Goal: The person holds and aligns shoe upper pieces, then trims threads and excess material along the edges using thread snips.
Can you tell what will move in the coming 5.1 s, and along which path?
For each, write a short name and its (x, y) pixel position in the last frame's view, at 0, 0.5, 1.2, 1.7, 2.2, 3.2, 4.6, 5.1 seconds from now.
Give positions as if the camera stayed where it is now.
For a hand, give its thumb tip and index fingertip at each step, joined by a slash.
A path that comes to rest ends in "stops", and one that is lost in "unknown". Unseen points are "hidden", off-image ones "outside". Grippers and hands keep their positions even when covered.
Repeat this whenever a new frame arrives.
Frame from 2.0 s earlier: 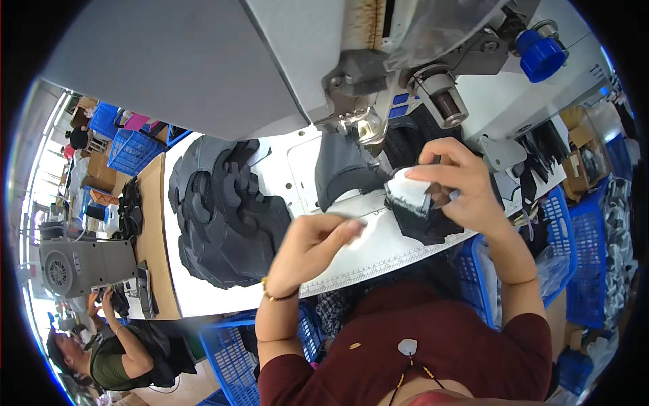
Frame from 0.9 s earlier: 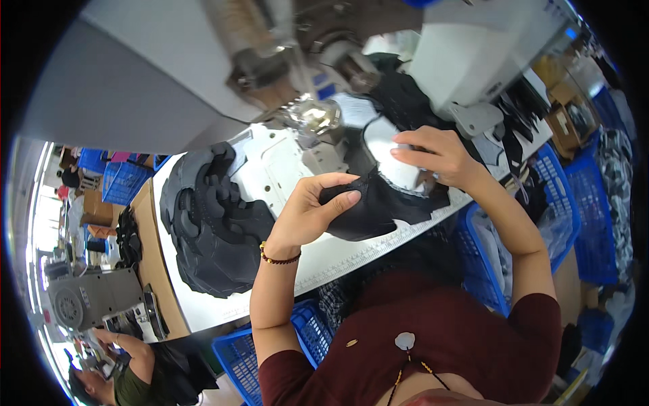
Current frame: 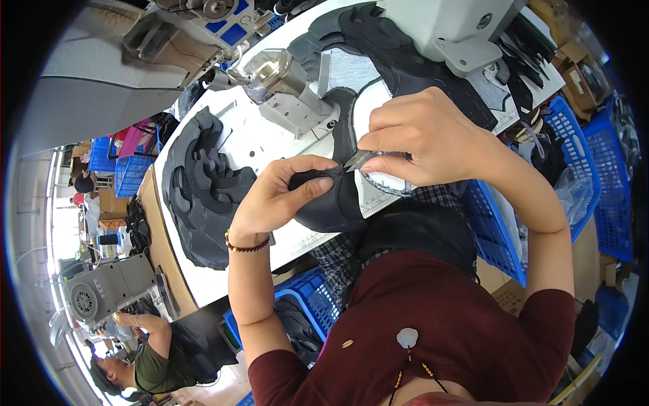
black shoe upper with white and gray lining: (350, 171) (345, 176) (341, 183) (337, 183) (329, 194) (316, 189) (279, 186) (277, 156)
metal thread snips: (369, 157) (362, 159) (365, 161) (364, 156) (376, 128) (348, 234) (336, 197) (342, 139)
right hand: (375, 168)/(381, 152) (369, 168)/(372, 151) (371, 173)/(372, 156) (365, 170)/(362, 152) (365, 181)/(350, 147) (350, 204)/(329, 193) (339, 184)/(315, 173) (324, 165)/(320, 158)

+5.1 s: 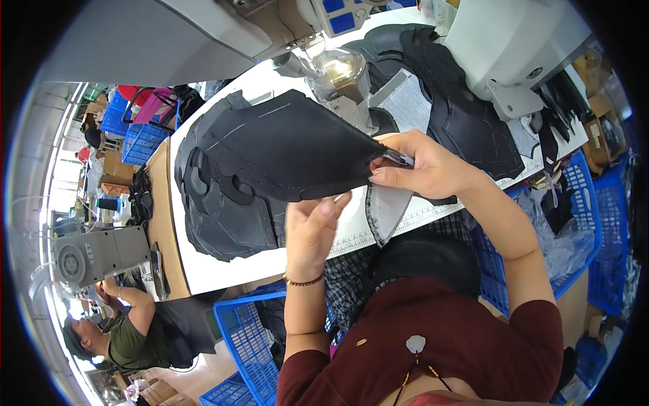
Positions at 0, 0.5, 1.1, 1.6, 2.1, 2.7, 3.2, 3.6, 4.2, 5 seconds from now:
black shoe upper with white and gray lining: (327, 160) (348, 171) (353, 177) (353, 174) (354, 174) (345, 172) (351, 166) (347, 165) (336, 181) (336, 136)
metal thread snips: (396, 158) (406, 171) (387, 177) (385, 175) (383, 176) (380, 174) (375, 165) (375, 163) (383, 164) (391, 148)
left hand: (328, 200)/(325, 169) (319, 185)/(343, 209) (329, 186)/(353, 223) (336, 185)/(361, 209) (342, 188)/(359, 191) (329, 183)/(338, 174) (326, 177)/(348, 191) (338, 181)/(346, 173) (359, 182)/(342, 165) (319, 135)/(335, 144)
right hand: (375, 180)/(370, 172) (392, 195)/(389, 147) (390, 188)/(399, 164) (393, 187)/(402, 162) (391, 185)/(399, 161) (391, 181)/(398, 161) (382, 180)/(388, 155) (381, 175)/(388, 153) (393, 173)/(399, 153) (399, 150)/(375, 132)

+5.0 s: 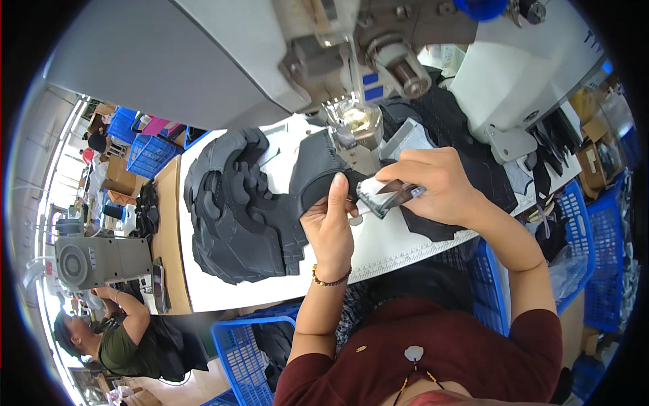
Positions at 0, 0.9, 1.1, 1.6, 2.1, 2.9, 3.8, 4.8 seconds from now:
black shoe upper with white and gray lining: (352, 180) (385, 170) (380, 171) (382, 173) (387, 167) (385, 165) (382, 200) (383, 172)
metal thread snips: (400, 193) (401, 239) (412, 217) (415, 177) (390, 188) (385, 188) (394, 183) (381, 199)
left hand: (337, 178)/(350, 186) (355, 186)/(356, 215) (343, 180)/(353, 205) (364, 192)/(370, 210) (366, 193)/(375, 211) (364, 191)/(379, 210) (357, 193)/(365, 218) (363, 203)/(371, 218)
right hand: (406, 194)/(387, 179) (411, 204)/(402, 192) (420, 184)/(408, 172) (424, 212)/(416, 164) (428, 197)/(425, 183) (406, 199)/(409, 176) (384, 201)/(394, 193) (410, 206)/(412, 181)

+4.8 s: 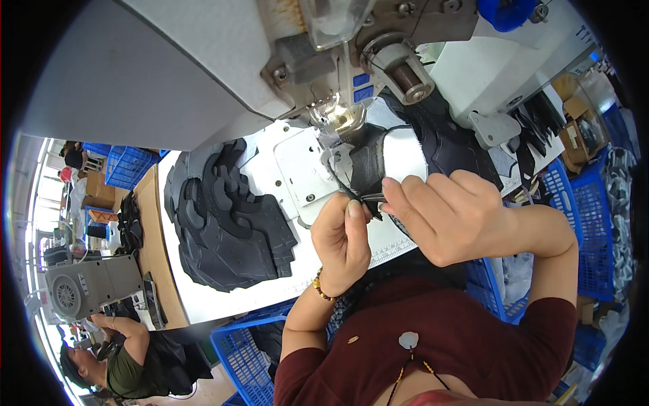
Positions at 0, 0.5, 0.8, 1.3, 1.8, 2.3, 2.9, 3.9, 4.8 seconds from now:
black shoe upper with white and gray lining: (372, 171) (376, 174) (372, 180) (384, 215) (378, 174) (375, 171) (375, 187) (383, 210) (373, 171)
metal thread snips: (373, 199) (387, 190) (395, 192) (392, 184) (380, 194) (373, 198) (393, 175) (384, 188) (369, 195)
left hand: (354, 204)/(362, 217) (361, 210)/(368, 230) (366, 208)/(373, 223) (350, 202)/(360, 233) (351, 202)/(359, 231) (353, 206)/(362, 230) (351, 206)/(362, 229) (354, 201)/(361, 231) (348, 200)/(358, 225)
right hand: (403, 203)/(404, 179) (398, 197)/(403, 185) (392, 214)/(390, 200) (384, 216)/(383, 209) (403, 205)/(408, 182) (400, 203)/(399, 183) (387, 198)/(388, 172) (385, 213)/(381, 191) (392, 195)/(403, 185)

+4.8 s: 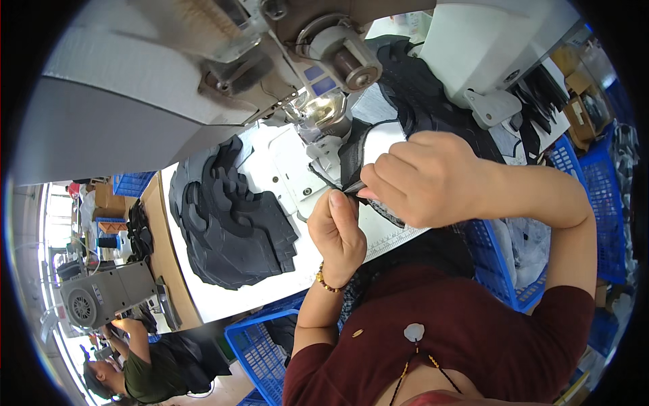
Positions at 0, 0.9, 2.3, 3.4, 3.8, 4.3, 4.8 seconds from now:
black shoe upper with white and gray lining: (359, 162) (370, 198) (360, 181) (361, 178) stops
metal thread snips: (355, 188) (369, 175) (374, 186) (379, 211) (381, 214) hidden hidden
left hand: (336, 194)/(351, 218) (336, 190)/(350, 219) (338, 205)/(350, 225) (334, 208)/(349, 228) (333, 210)/(350, 229) (342, 212)/(349, 232) (334, 209)/(346, 224)
right hand: (380, 185)/(390, 175) (365, 202)/(366, 192) (380, 195)/(383, 185) (370, 204)/(397, 237) (372, 203)/(394, 239) (368, 214)/(392, 238) (380, 220)/(396, 242)

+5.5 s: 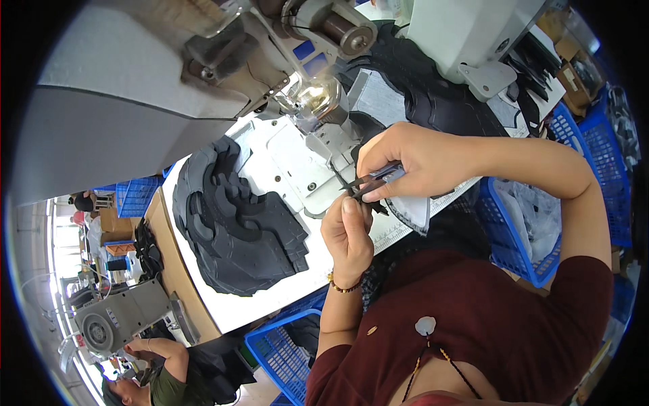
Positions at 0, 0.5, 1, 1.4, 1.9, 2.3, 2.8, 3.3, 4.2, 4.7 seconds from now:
black shoe upper with white and gray lining: (378, 201) (370, 170) (365, 169) (357, 169) (371, 196) (357, 177) (371, 194) (373, 166) stops
metal thread snips: (375, 178) hidden hidden hidden (363, 183) (372, 157) (373, 165) (375, 200) (389, 196) (394, 197)
left hand: (344, 201)/(364, 221) (346, 203)/(360, 222) (344, 204)/(358, 221) (353, 209)/(360, 221) (339, 202)/(361, 218) (339, 201)/(351, 216) (340, 189)/(359, 215) (349, 195)/(365, 216) (355, 196)/(370, 216) (356, 195)/(373, 214)
right hand: (376, 200)/(382, 192) (383, 197)/(419, 207) (375, 195)/(410, 212) (367, 198)/(395, 221) (373, 206)/(370, 186) (365, 181)/(363, 170) (364, 195)/(366, 185) (385, 190)/(418, 224) (389, 182)/(426, 219) (395, 185)/(423, 220)

